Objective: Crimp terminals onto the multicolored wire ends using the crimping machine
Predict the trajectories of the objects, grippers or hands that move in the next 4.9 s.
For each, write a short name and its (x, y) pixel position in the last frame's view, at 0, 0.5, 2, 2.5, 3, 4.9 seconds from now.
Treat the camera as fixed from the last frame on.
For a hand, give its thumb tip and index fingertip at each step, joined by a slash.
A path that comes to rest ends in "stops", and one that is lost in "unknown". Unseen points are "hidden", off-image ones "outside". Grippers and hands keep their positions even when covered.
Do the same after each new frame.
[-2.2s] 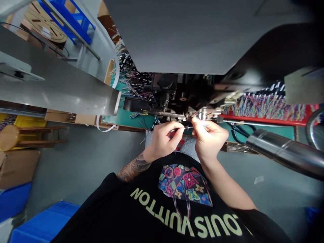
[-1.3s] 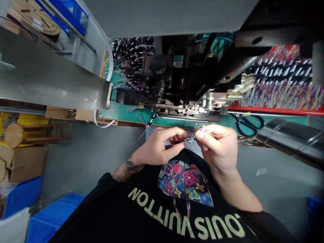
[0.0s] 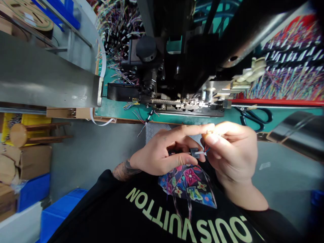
short black cable with multicolored wires: (194, 153) (196, 152) (195, 148) (195, 147) (193, 143) hidden
short black cable with multicolored wires: (150, 116) (150, 116) (150, 116) (150, 116) (150, 116) (145, 120)
left hand: (203, 165)/(212, 128) (201, 163)/(213, 122) (202, 161)/(212, 123) (203, 159)/(214, 124) (196, 154)/(203, 118) (146, 119)/(146, 122)
right hand: (202, 134)/(209, 144) (204, 132)/(209, 141) (204, 130)/(203, 137) (205, 129)/(205, 137) (214, 130)/(206, 130) unknown

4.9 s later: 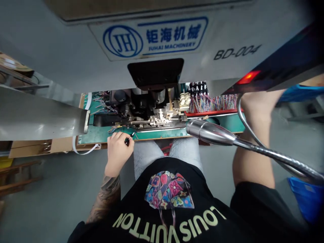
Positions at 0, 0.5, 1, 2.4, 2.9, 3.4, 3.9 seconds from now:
short black cable with multicolored wires: (129, 140) (137, 160) (154, 144) (160, 130) stops
left hand: (130, 138)/(130, 141) (138, 159)/(134, 165) (156, 144)/(153, 148) (159, 134)/(160, 137) stops

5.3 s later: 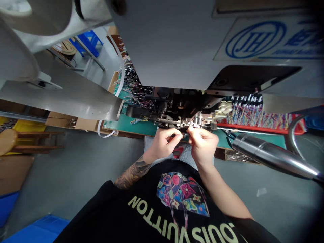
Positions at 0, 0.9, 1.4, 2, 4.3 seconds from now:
left hand: (182, 135)/(180, 141) (180, 136)/(178, 141) (182, 137)/(183, 132) (182, 136)/(183, 131) (141, 120)/(139, 121)
right hand: (189, 126)/(189, 139) (180, 137)/(180, 140) (191, 125)/(193, 135) (191, 124)/(192, 137) unknown

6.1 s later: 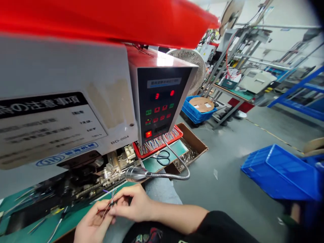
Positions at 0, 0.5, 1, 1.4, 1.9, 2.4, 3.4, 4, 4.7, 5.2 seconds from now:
short black cable with multicolored wires: (110, 205) (116, 196) (117, 195) (114, 192) (113, 191) (115, 188) stops
left hand: (115, 210)/(112, 211) (113, 202)/(115, 208) (113, 199)/(115, 202) (111, 196)/(115, 199) (113, 195)/(115, 201) (111, 193)/(115, 195) (112, 193)/(114, 201) (113, 191)/(116, 195) (113, 192)/(116, 195) (111, 192)/(115, 198)
right hand: (104, 225)/(107, 206) (120, 194)/(121, 197) unknown

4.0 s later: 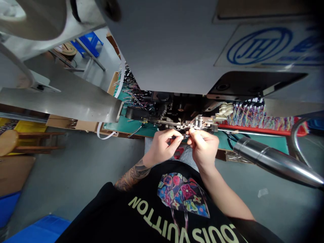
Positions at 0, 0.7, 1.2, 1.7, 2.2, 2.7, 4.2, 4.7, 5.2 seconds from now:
short black cable with multicolored wires: (140, 128) (140, 128) (140, 128) (140, 128) (140, 128) (140, 128) (141, 126) (151, 153) (177, 148)
left hand: (183, 136)/(182, 141) (183, 137)/(183, 141) (182, 136)/(181, 142) (180, 139)/(181, 142) (182, 141)/(183, 138) (180, 137)/(182, 138) (143, 125)/(142, 124) (151, 153)/(143, 158) (181, 150)/(175, 152)
right hand: (189, 128)/(186, 135) (188, 129)/(188, 138) (187, 129)/(187, 139) (182, 137)/(182, 142) (189, 132)/(188, 139) (188, 127)/(188, 135) (256, 143)/(261, 143) unknown

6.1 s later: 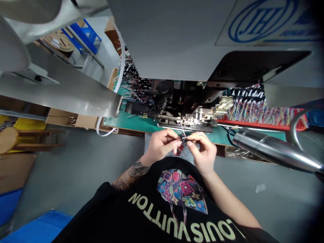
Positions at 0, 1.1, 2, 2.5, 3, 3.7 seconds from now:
short black cable with multicolored wires: (183, 140) (183, 130) stops
left hand: (182, 141)/(177, 141) (181, 131)/(182, 134) (181, 131)/(181, 135) (180, 130)/(181, 133) (181, 132)/(182, 135) (181, 132)/(182, 136)
right hand: (187, 140)/(185, 141) (184, 123)/(189, 142) (188, 122)/(186, 134) (187, 121)/(187, 137) (189, 123)/(188, 135) (184, 126)/(180, 130)

